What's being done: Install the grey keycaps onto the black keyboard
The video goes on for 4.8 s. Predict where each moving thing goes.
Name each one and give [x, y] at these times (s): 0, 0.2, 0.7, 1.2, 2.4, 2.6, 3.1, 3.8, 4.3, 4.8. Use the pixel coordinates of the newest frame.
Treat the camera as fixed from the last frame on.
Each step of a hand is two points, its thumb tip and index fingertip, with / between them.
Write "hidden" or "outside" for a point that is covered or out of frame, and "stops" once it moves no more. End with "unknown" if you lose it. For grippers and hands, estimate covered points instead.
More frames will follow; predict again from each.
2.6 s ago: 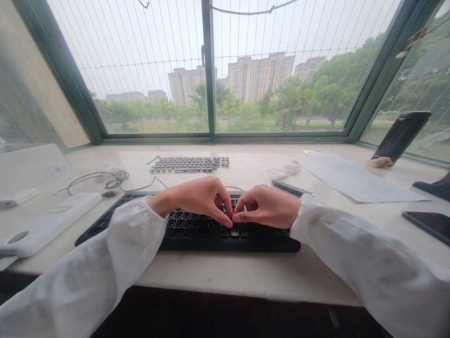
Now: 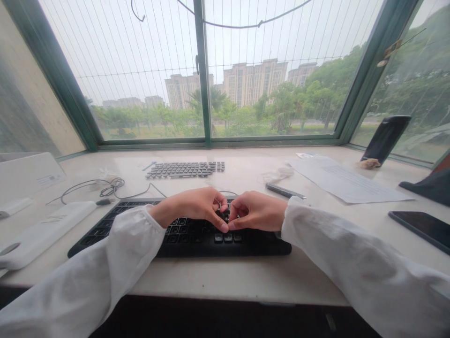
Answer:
left hand: [226, 233]/[217, 215] [228, 233]/[214, 208] [228, 231]/[213, 209] [221, 194]/[203, 190] stops
right hand: [229, 230]/[233, 228] [230, 229]/[233, 228] [232, 227]/[235, 226] [229, 224]/[229, 224] [227, 224]/[229, 224] [231, 238]/[229, 236] [229, 235]/[229, 234] [229, 228]/[228, 228] [231, 233]/[232, 231] [229, 237]/[229, 236]

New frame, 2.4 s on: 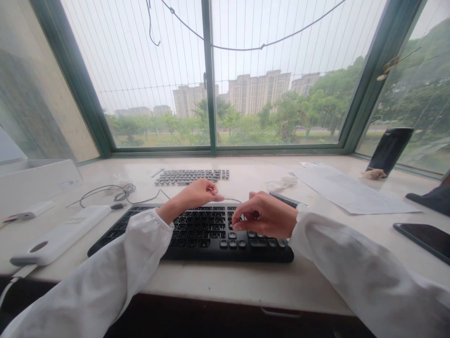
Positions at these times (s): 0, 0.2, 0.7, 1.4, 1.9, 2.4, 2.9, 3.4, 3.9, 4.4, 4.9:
right hand: [232, 230]/[233, 229] [235, 243]/[234, 241] [234, 240]/[234, 239] [234, 234]/[233, 233] [236, 238]/[236, 237] [234, 242]/[233, 241] [225, 231]/[226, 233] [235, 243]/[233, 241] [230, 234]/[231, 233] [227, 228]/[228, 228] [224, 237]/[225, 238]

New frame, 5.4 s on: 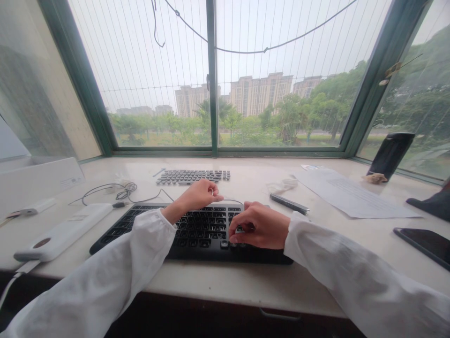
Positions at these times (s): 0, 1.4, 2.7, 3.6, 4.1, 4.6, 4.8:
grey keycap: hidden [234, 177] [244, 218] [242, 226] stops
left hand: [224, 199]/[213, 200] [211, 192]/[213, 195] [241, 213]/[238, 212] [241, 226]/[238, 225] [243, 229]/[237, 227] stops
right hand: [231, 240]/[231, 239] [233, 179]/[234, 179] [244, 221]/[244, 217] [243, 230]/[243, 225] [242, 229]/[245, 228] stops

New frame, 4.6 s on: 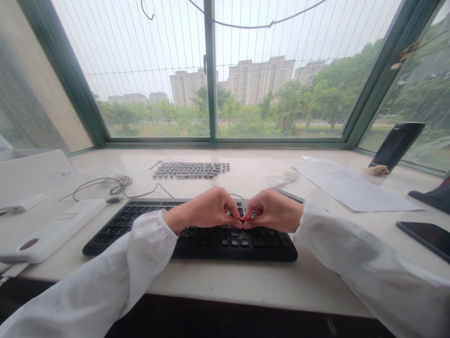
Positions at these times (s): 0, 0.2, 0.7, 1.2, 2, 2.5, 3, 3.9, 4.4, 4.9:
right hand: [244, 228]/[247, 224] [244, 229]/[247, 225] [245, 219]/[245, 222] [244, 221]/[244, 221] [245, 219]/[244, 220] [245, 219]/[244, 220] [246, 224]/[242, 222] stops

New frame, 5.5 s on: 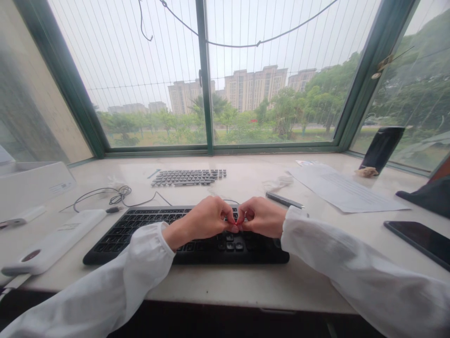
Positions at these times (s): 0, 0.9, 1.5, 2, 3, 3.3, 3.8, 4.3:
grey keycap: hidden hidden hidden [228, 173] [239, 213] [236, 220] stops
left hand: [237, 230]/[232, 231] [228, 202]/[222, 202] [215, 187]/[210, 192] [212, 188]/[208, 193] [226, 198]/[217, 207] [230, 206]/[223, 213] [231, 221]/[234, 222] [229, 220]/[234, 224]
right hand: [240, 229]/[240, 228] [237, 223]/[236, 224] [246, 192]/[246, 194] [227, 173]/[228, 170] [237, 217]/[237, 213] [236, 224]/[236, 218] [235, 224]/[237, 219] [238, 220]/[236, 219]

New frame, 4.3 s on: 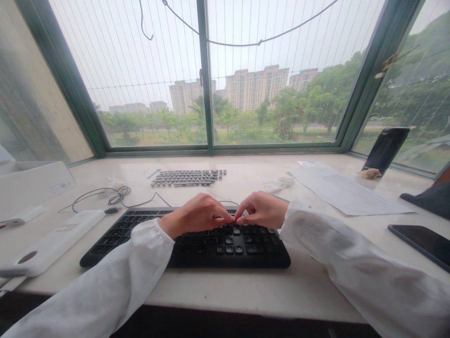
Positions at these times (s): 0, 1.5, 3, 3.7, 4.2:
left hand: [229, 222]/[234, 227] [220, 224]/[220, 233] [212, 196]/[223, 201] [200, 194]/[207, 197] [199, 191]/[204, 192]
right hand: [238, 223]/[236, 222] [237, 227]/[239, 223] [238, 229]/[235, 230] [240, 182]/[242, 184] [227, 172]/[229, 170]

